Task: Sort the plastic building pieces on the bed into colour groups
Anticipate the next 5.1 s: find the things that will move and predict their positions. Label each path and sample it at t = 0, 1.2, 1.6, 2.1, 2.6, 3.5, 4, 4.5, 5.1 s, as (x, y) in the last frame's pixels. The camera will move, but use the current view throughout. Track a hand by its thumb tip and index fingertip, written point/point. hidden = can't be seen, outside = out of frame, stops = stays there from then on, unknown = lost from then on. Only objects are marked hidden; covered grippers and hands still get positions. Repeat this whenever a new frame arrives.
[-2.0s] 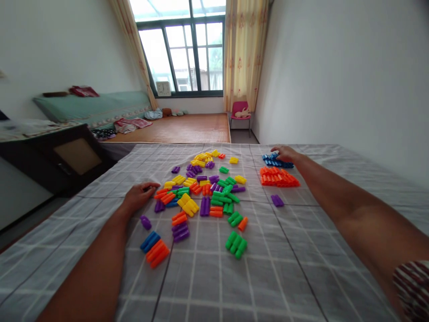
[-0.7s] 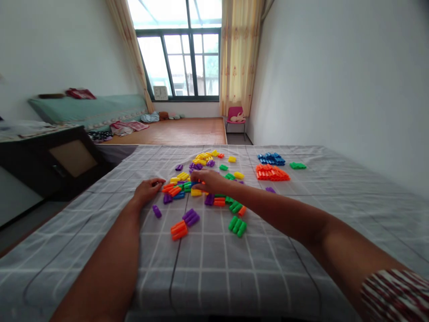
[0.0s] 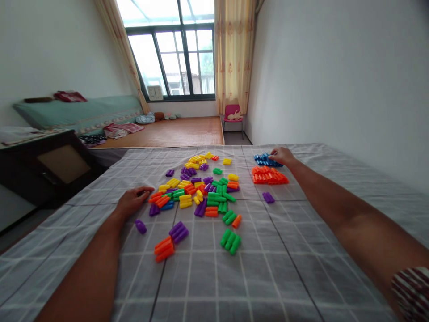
blue building piece: (167, 206) (164, 206) (182, 209) (189, 192) hidden hidden hidden hidden hidden
bunch of yellow building pieces: hidden hidden hidden hidden hidden (194, 201) (205, 187) (297, 175) (305, 178)
right hand: (268, 157)/(272, 157) (167, 212)/(166, 203) (184, 204)/(176, 206) (193, 199)/(188, 191) unknown

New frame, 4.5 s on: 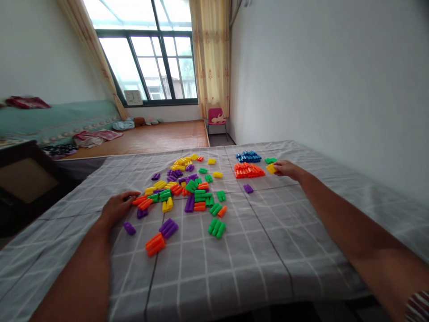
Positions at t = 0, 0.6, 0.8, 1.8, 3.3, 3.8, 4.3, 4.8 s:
bunch of yellow building pieces: (271, 168) (278, 170) (280, 169) (276, 170) (282, 167) (278, 169) (277, 172) (280, 173)
left hand: (137, 197)/(139, 195) (135, 196)/(138, 195) (135, 196)/(137, 194) (135, 198)/(139, 195) (133, 196)/(136, 195) (164, 189)/(169, 187) (193, 190)/(197, 185) (192, 183)/(193, 180)
right hand: (273, 168)/(270, 167) (275, 174)/(278, 169) (276, 173)/(280, 168) (277, 167)/(281, 165) (287, 165)/(289, 165) (275, 169)/(273, 165) (277, 168)/(273, 164) (273, 167)/(270, 161)

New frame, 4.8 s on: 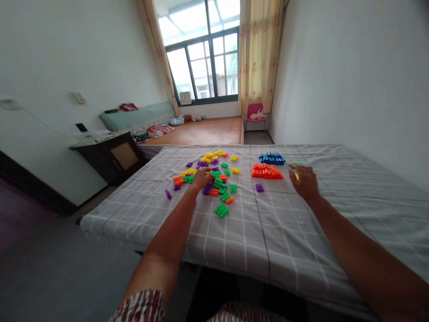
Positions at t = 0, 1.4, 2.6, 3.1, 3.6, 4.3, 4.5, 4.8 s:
left hand: (211, 173)/(213, 170) (198, 185)/(203, 177) (206, 173)/(210, 171) (209, 176)/(212, 174) (210, 176)/(212, 173) (199, 168)/(202, 164) (188, 165)/(189, 162) (180, 167)/(180, 163)
right hand: (289, 171)/(287, 165) (233, 179)/(232, 173) (231, 158)/(231, 157) (215, 150)/(217, 153) (203, 161)/(205, 159) (219, 159)/(216, 159) (224, 154)/(224, 154) (219, 157)/(221, 155)

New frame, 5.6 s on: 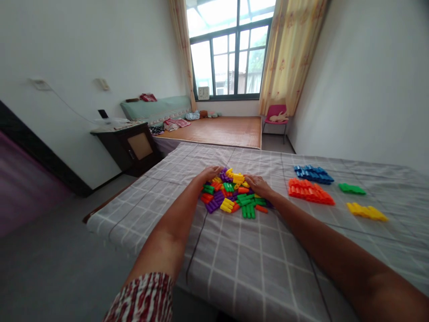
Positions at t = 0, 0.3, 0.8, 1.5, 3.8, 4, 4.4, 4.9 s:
bunch of yellow building pieces: (367, 212) (367, 212) (367, 212) (367, 212) (364, 208) (375, 215) (383, 217) (383, 217)
green building piece: hidden hidden hidden hidden hidden hidden (243, 207) (253, 195)
left hand: (222, 169)/(222, 173) (207, 171)/(212, 172) (210, 183)/(211, 181) (231, 179)/(239, 174) (216, 172)/(221, 167) (219, 175)/(224, 172) (239, 212)/(248, 203) (249, 190)/(250, 185)
right hand: (245, 179)/(242, 178) (253, 176)/(248, 174) (255, 207)/(251, 187) (267, 197)/(259, 190) (359, 202)/(359, 195) (347, 208)/(343, 202) (341, 200)/(337, 189) (290, 197)/(283, 192)

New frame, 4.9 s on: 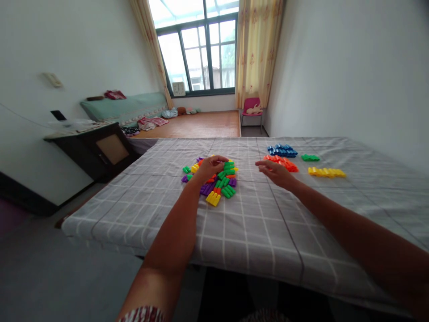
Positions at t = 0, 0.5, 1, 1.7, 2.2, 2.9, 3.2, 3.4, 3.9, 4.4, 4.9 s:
green building piece: (229, 165) (260, 152) (329, 151) (325, 156) stops
green building piece: hidden hidden hidden hidden hidden (223, 168) (258, 157) (314, 145) (312, 156) (302, 158) (309, 159)
left hand: (227, 165)/(228, 163) (230, 164)/(230, 160) (223, 162)/(223, 160) (220, 162)/(221, 160) (217, 164)/(223, 164) (210, 161)/(215, 159) stops
right hand: (261, 166)/(256, 164) (259, 153)/(260, 151) (325, 152)/(328, 151) (330, 154)/(329, 153) (307, 144)/(302, 143) (223, 175)/(218, 167) (258, 162)/(252, 155) (299, 150)/(303, 146) (309, 159)/(310, 157) (300, 161)/(299, 160) (309, 162)/(307, 159)

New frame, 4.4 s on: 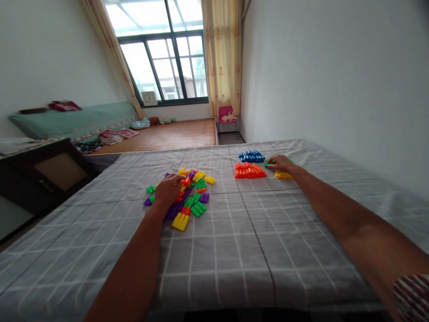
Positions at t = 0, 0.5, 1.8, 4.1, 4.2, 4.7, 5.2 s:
green building piece: (269, 165) (275, 165) (279, 165) hidden (279, 166) stops
green building piece: hidden hidden hidden (199, 200) (199, 200) (200, 199) (276, 154)
right hand: (268, 167)/(268, 166) (276, 167)/(275, 165) (281, 167)/(277, 165) (252, 164)/(251, 164) (233, 176)/(231, 176) (201, 201)/(193, 202) (278, 155)/(280, 156)

